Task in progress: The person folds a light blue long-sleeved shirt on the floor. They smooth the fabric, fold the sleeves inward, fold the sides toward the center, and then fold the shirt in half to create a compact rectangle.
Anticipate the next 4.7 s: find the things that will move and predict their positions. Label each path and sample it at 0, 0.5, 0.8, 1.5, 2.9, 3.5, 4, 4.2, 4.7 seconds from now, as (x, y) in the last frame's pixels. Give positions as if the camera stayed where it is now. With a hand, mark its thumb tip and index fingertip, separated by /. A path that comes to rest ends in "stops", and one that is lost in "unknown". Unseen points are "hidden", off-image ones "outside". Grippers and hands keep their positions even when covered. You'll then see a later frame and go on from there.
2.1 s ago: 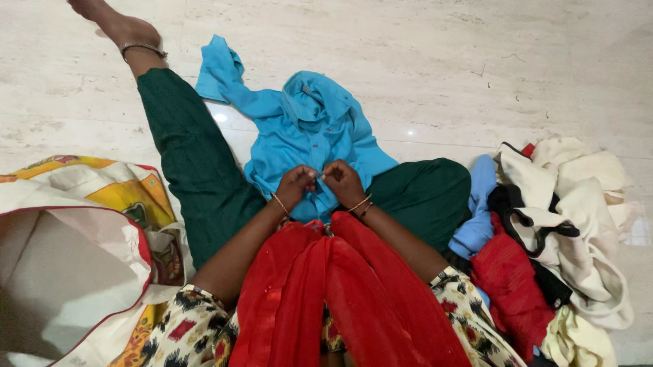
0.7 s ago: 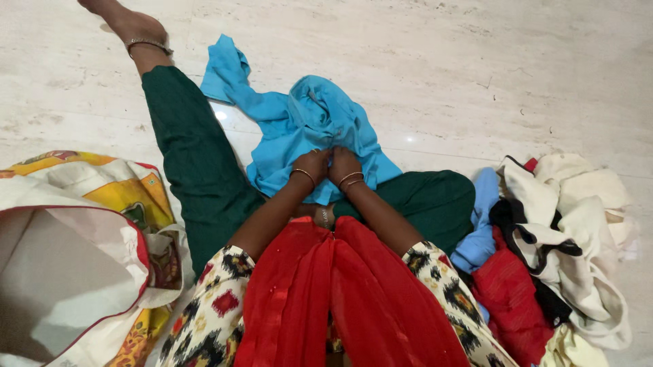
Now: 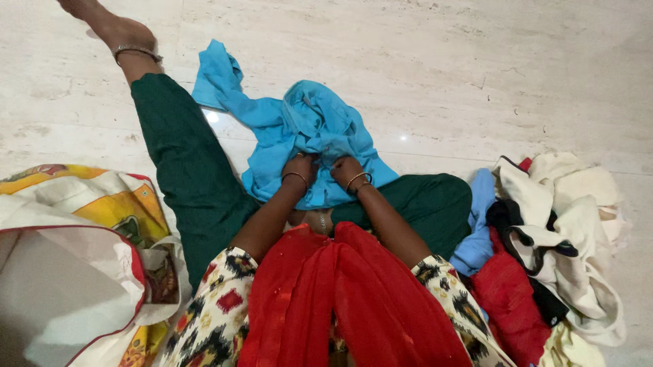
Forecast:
light blue long-sleeved shirt: (316, 143) (317, 144) (321, 154) (321, 158) (317, 158) (318, 152) (322, 154) stops
left hand: (316, 165)/(315, 157) (323, 167)/(319, 169) (329, 184)/(325, 188) (325, 186)/(325, 189) (309, 168)/(312, 157) (315, 171)/(308, 171) (322, 192)/(327, 170) (323, 190)/(327, 180) (324, 190)/(319, 185)
right hand: (331, 171)/(336, 170) (330, 170)/(334, 171) (336, 184)/(339, 183) (340, 186)/(334, 186) (333, 194)/(337, 186) (334, 199)/(340, 188) (354, 180)/(349, 176) (356, 174)/(353, 171) (356, 188)/(365, 187)

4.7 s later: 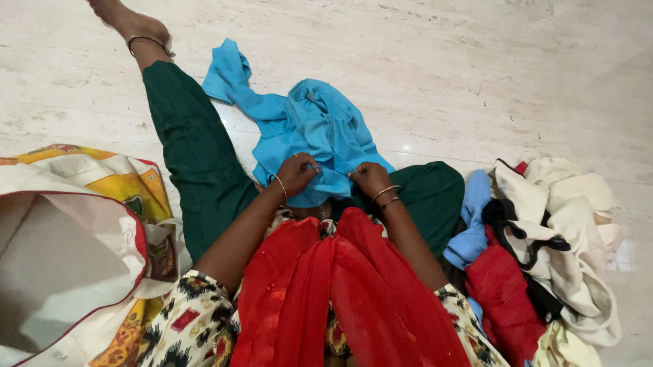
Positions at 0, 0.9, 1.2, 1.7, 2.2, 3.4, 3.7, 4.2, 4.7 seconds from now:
right hand: (349, 176)/(358, 175) (336, 178)/(335, 160) (335, 176)/(333, 161) (335, 179)/(334, 164) (337, 172)/(345, 163) (327, 177)/(334, 167) (328, 178)/(335, 167) (335, 176)/(338, 165) (327, 176)/(331, 167)

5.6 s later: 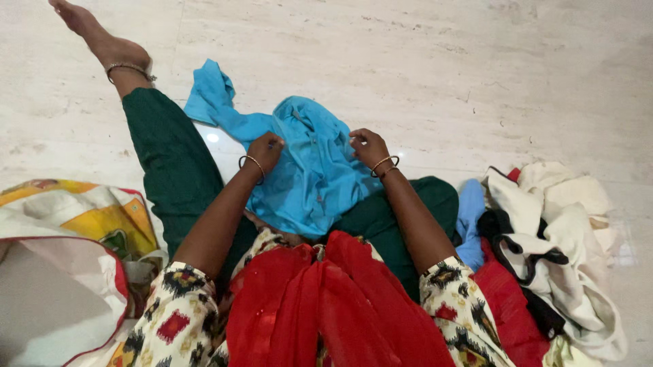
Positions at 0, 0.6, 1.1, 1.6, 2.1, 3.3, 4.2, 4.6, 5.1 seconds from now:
light blue long-sleeved shirt: (308, 163) (301, 173) (301, 124) (296, 122) (299, 128) (292, 112) (296, 127) (294, 137) (313, 140)
left hand: (284, 146)/(281, 146) (265, 149)/(262, 146) (231, 68)/(217, 60) (248, 136)/(240, 122) (258, 161)/(255, 160) (222, 142)/(196, 116) (197, 192)/(206, 185) (267, 173)/(262, 162) (336, 211)/(331, 197)
right hand: (351, 145)/(351, 140) (339, 163)/(341, 161) (367, 65)/(373, 65) (326, 147)/(332, 143) (342, 182)/(347, 180) (321, 175)/(320, 164) (398, 182)/(395, 177) (341, 163)/(338, 154) (340, 173)/(345, 168)

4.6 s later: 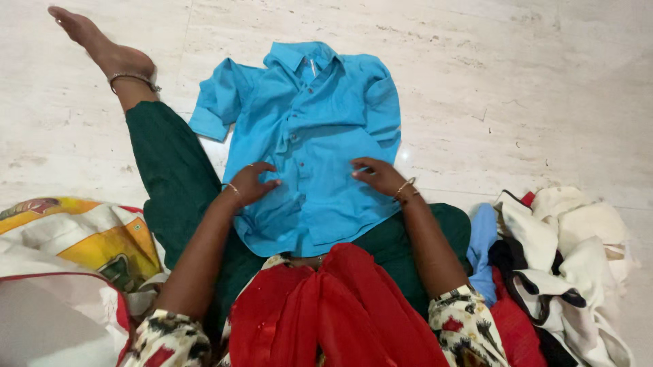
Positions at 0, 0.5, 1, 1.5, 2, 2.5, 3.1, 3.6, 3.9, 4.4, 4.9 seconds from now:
light blue long-sleeved shirt: (308, 146) (326, 146) (338, 126) (329, 90) (313, 95) (315, 129) (313, 132) (312, 139) (312, 131) (309, 122) (300, 119)
left hand: (279, 186)/(273, 172) (348, 224)/(343, 207) (280, 124)/(276, 98) (276, 108)/(258, 76) (261, 139)/(227, 128) (265, 197)/(256, 191) (223, 151)/(211, 146) (216, 149)/(205, 146) (239, 137)/(217, 120) (275, 114)/(264, 104) (287, 158)/(271, 134)
right hand: (357, 176)/(354, 165) (353, 182)/(358, 176) (357, 127)/(376, 116) (344, 88)/(366, 67) (328, 175)/(324, 166) (356, 201)/(355, 198) (407, 152)/(411, 150) (404, 174)/(418, 175) (419, 136)/(434, 132) (348, 130)/(365, 116) (307, 162)/(319, 138)

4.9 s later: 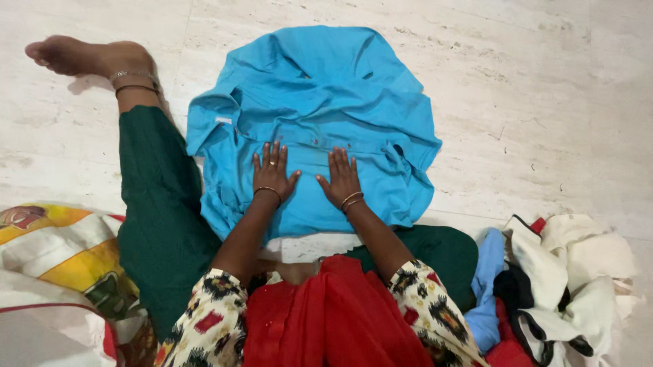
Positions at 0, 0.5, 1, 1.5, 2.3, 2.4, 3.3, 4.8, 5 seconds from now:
light blue long-sleeved shirt: (314, 133) (319, 128) (314, 115) (319, 116) (319, 131) stops
left hand: (298, 172)/(283, 146) (287, 160)/(272, 141) (306, 148)/(289, 127) (283, 187)/(283, 181) (317, 187)/(309, 162) (317, 185)/(310, 159) stops
right hand: (318, 177)/(332, 152) (399, 151)/(400, 152) (357, 141)/(367, 131) (396, 174)/(396, 170) (368, 157)/(367, 155) (415, 147)/(414, 152) (416, 162)/(428, 167) (398, 174)/(413, 158) (420, 178)/(440, 171)

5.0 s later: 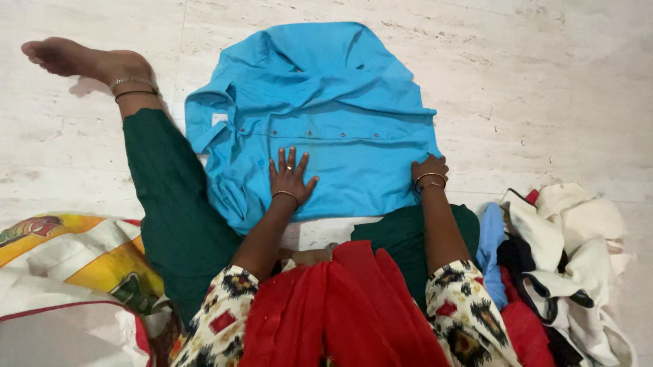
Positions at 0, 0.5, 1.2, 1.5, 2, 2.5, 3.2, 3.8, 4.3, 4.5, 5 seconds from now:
light blue long-sleeved shirt: (311, 125) (312, 125) (338, 116) (332, 122) (312, 115) (301, 122) (321, 124) (314, 134) (307, 135) stops
left hand: (317, 177)/(306, 151) (315, 178)/(303, 151) (340, 181)/(328, 156) (327, 189)/(316, 162) (313, 199)/(314, 180) (318, 230)/(308, 224) (319, 238)/(315, 222) (294, 197)/(283, 184) (300, 194)/(285, 167) stops
right hand: (412, 162)/(431, 154) (395, 180)/(400, 174) (417, 186)/(439, 177) (413, 195)/(421, 194) (378, 180)/(379, 173) (390, 218)/(388, 217) (340, 240)/(348, 236) (336, 200)/(341, 185) (401, 164)/(418, 160) (398, 168)/(406, 165) (397, 162)/(406, 159)

